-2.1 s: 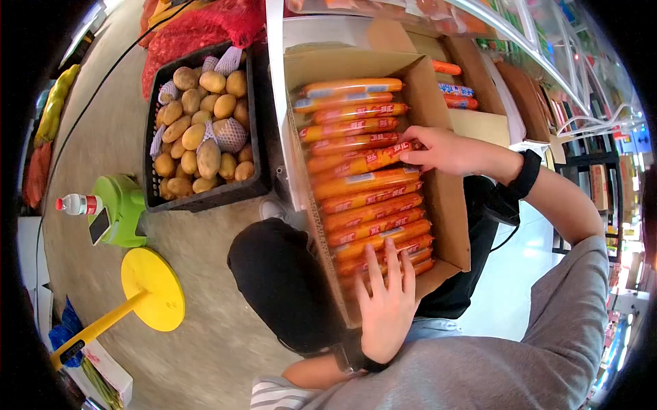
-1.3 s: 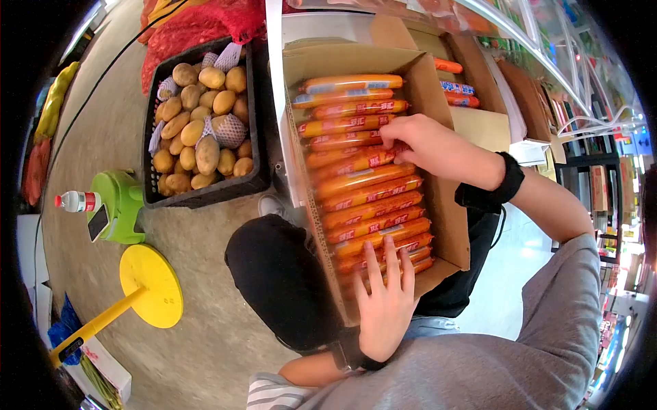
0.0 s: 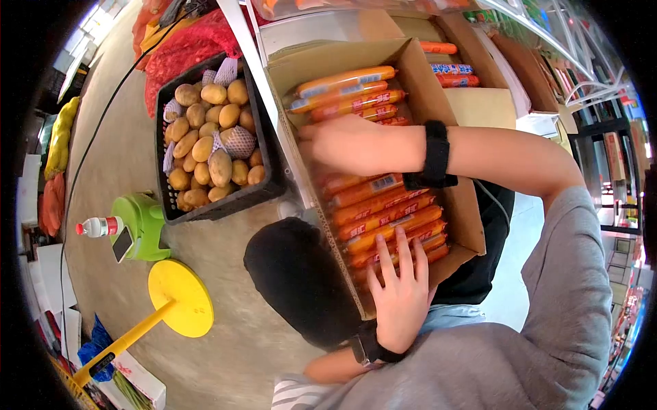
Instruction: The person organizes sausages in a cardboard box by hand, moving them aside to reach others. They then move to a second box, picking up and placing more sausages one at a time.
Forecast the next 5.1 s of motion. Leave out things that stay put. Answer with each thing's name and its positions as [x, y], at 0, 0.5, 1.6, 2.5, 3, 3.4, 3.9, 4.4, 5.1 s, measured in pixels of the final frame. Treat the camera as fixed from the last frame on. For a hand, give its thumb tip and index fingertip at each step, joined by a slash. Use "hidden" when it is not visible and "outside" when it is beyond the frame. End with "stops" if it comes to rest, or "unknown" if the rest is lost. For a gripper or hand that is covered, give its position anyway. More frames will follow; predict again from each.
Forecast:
open cardboard box of orange sausages: [372, 172] [372, 175] [375, 172] [375, 172] [375, 170] [374, 169] [376, 164] [403, 162] [377, 168]
orange wrapped sausage: hidden hidden [431, 134] [379, 138] [347, 129] stops
right hand: [323, 165]/[318, 152] [329, 162]/[323, 154] [454, 140]/[454, 125] [394, 130]/[391, 116] [383, 144]/[379, 126] [386, 153]/[386, 149] [494, 171]/[489, 151] [472, 204]/[481, 188] [455, 180]/[454, 171]

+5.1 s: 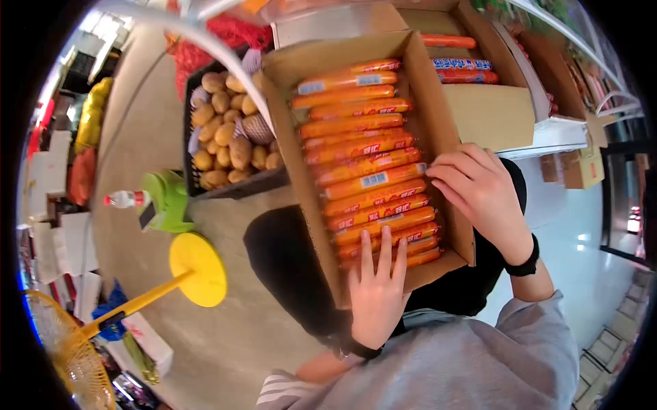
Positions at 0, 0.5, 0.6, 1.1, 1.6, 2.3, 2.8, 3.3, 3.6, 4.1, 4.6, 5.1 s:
open cardboard box of orange sausages: [368, 164] [376, 160] [376, 161] [378, 163] [376, 163] [373, 175] stops
orange wrapped sausage: hidden hidden hidden hidden hidden [387, 265] [387, 265] [387, 265] [387, 265] [387, 265] [387, 265] [402, 264]
left hand: [401, 286]/[403, 236] [396, 271]/[399, 236] [396, 270]/[398, 237] [395, 269]/[397, 238] [395, 269]/[398, 238] [405, 286]/[407, 273] [404, 284]/[408, 270] [409, 294]/[413, 283] [408, 295]/[413, 284] [408, 295]/[413, 285] [405, 298]/[411, 286] [404, 288]/[401, 272]
right hand: [443, 183]/[441, 173] [429, 166]/[430, 161] [430, 167]/[431, 160] [431, 163]/[427, 152] [432, 168]/[431, 158] [444, 208]/[442, 203] [444, 210]/[441, 205] [445, 241]/[446, 237] [447, 237]/[447, 234] [448, 239]/[447, 232] [453, 247]/[453, 244] [450, 254]/[451, 246]

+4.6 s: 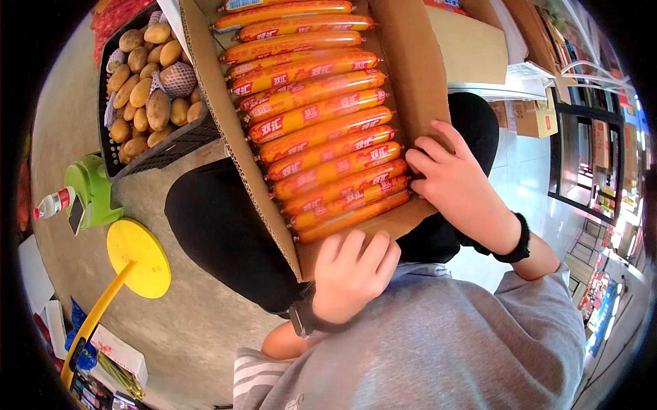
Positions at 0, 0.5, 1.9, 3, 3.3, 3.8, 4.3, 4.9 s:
open cardboard box of orange sausages: [323, 108] [323, 109] [325, 88] [328, 85] [328, 85] [328, 88] [324, 90] [323, 91]
orange wrapped sausage: [353, 217] [370, 214] [361, 213] stops
orange wrapped sausage: [284, 12] [284, 12] [284, 12] [286, 22] [284, 20] [298, 1] [302, 47] [282, 46]
left hand: [380, 256]/[386, 241] [376, 244]/[372, 225] [385, 240]/[367, 183] unknown
right hand: [428, 189]/[427, 185] [427, 197]/[428, 188] [350, 7]/outside [331, 17]/outside [330, 11]/outside [344, 0]/outside [348, 52]/[341, 19] [296, 49]/[271, 31]

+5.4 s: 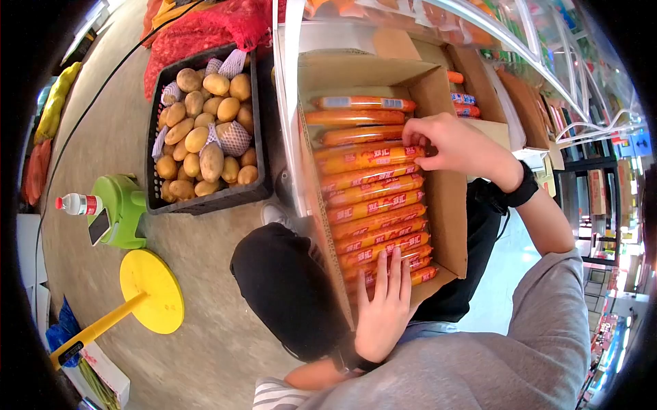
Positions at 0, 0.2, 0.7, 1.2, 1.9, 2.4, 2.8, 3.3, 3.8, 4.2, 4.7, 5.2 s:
orange wrapped sausage: [364, 104] [364, 104] [365, 100] [371, 101] [383, 80] [355, 103] [355, 120] stops
orange wrapped sausage: [355, 118] [355, 118] [355, 118] [355, 118] [355, 118] [355, 118] [363, 116] [360, 121] [392, 87] [368, 139] [368, 139] [377, 143]
right hand: [419, 159]/[411, 138] [417, 155]/[408, 136] [409, 107]/[402, 92] [423, 99]/[417, 85] [394, 84]/[379, 71] [404, 125]/[399, 107] [410, 116]/[405, 99] [408, 120]/[406, 103] [418, 79]/[408, 60] [383, 105]/[358, 93] [401, 145]/[395, 125] [409, 149]/[415, 143]

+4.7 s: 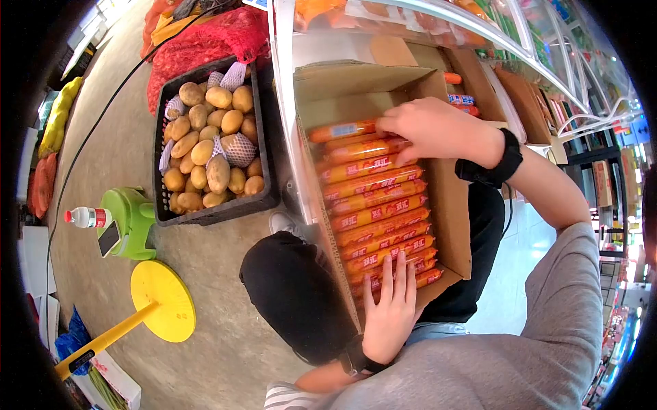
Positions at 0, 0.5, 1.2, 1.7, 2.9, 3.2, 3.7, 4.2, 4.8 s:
orange wrapped sausage: [351, 130] [351, 130] [351, 130] [351, 130] [351, 130] [351, 130] [344, 134] [404, 172] [388, 223]
orange wrapped sausage: [368, 150] [376, 150] [396, 240] [385, 246] [382, 248] [392, 244] stops
right hand: [400, 150]/[394, 131] [407, 154]/[414, 147] [408, 247]/[404, 233] [401, 237]/[398, 221] [416, 246]/[399, 229] [398, 186]/[395, 164] [359, 142]/[349, 119] [419, 183]/[416, 155] [422, 219]/[409, 205]

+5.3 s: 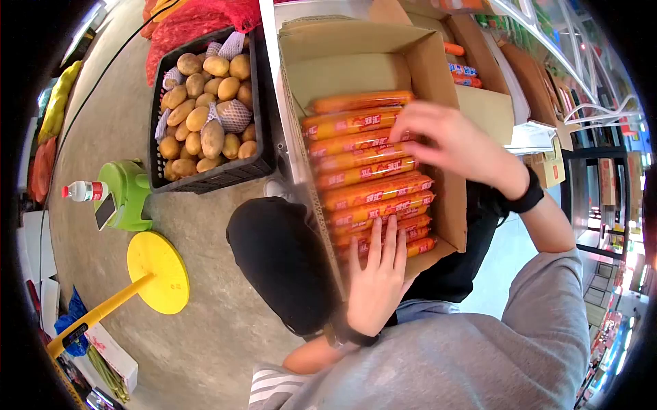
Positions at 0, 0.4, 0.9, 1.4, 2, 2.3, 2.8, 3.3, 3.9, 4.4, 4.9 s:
open cardboard box of orange sausages: [372, 154] [372, 154] [373, 158] [368, 155] [380, 142] [376, 103] [359, 62] [350, 58] stops
orange wrapped sausage: [361, 101] [360, 101] [381, 135] [371, 175] [338, 59] stops
left hand: [409, 274]/[402, 228] [411, 273]/[402, 227] [410, 271]/[403, 233] [411, 276]/[411, 267] [425, 263]/[426, 253] [418, 207]/[413, 198] [384, 131]/[380, 128] [416, 136]/[422, 101] [407, 217]/[424, 171] [426, 230]/[430, 206] [442, 221]/[439, 217]
right hand: [409, 146]/[400, 135] [411, 96]/[395, 81] [449, 120]/[431, 106] [431, 170]/[407, 156] [478, 223]/[478, 205] [453, 221]/[455, 207] [454, 214]/[456, 201] [443, 197]/[434, 178] [439, 184]/[417, 170] [410, 189]/[400, 180] [446, 142]/[439, 131]

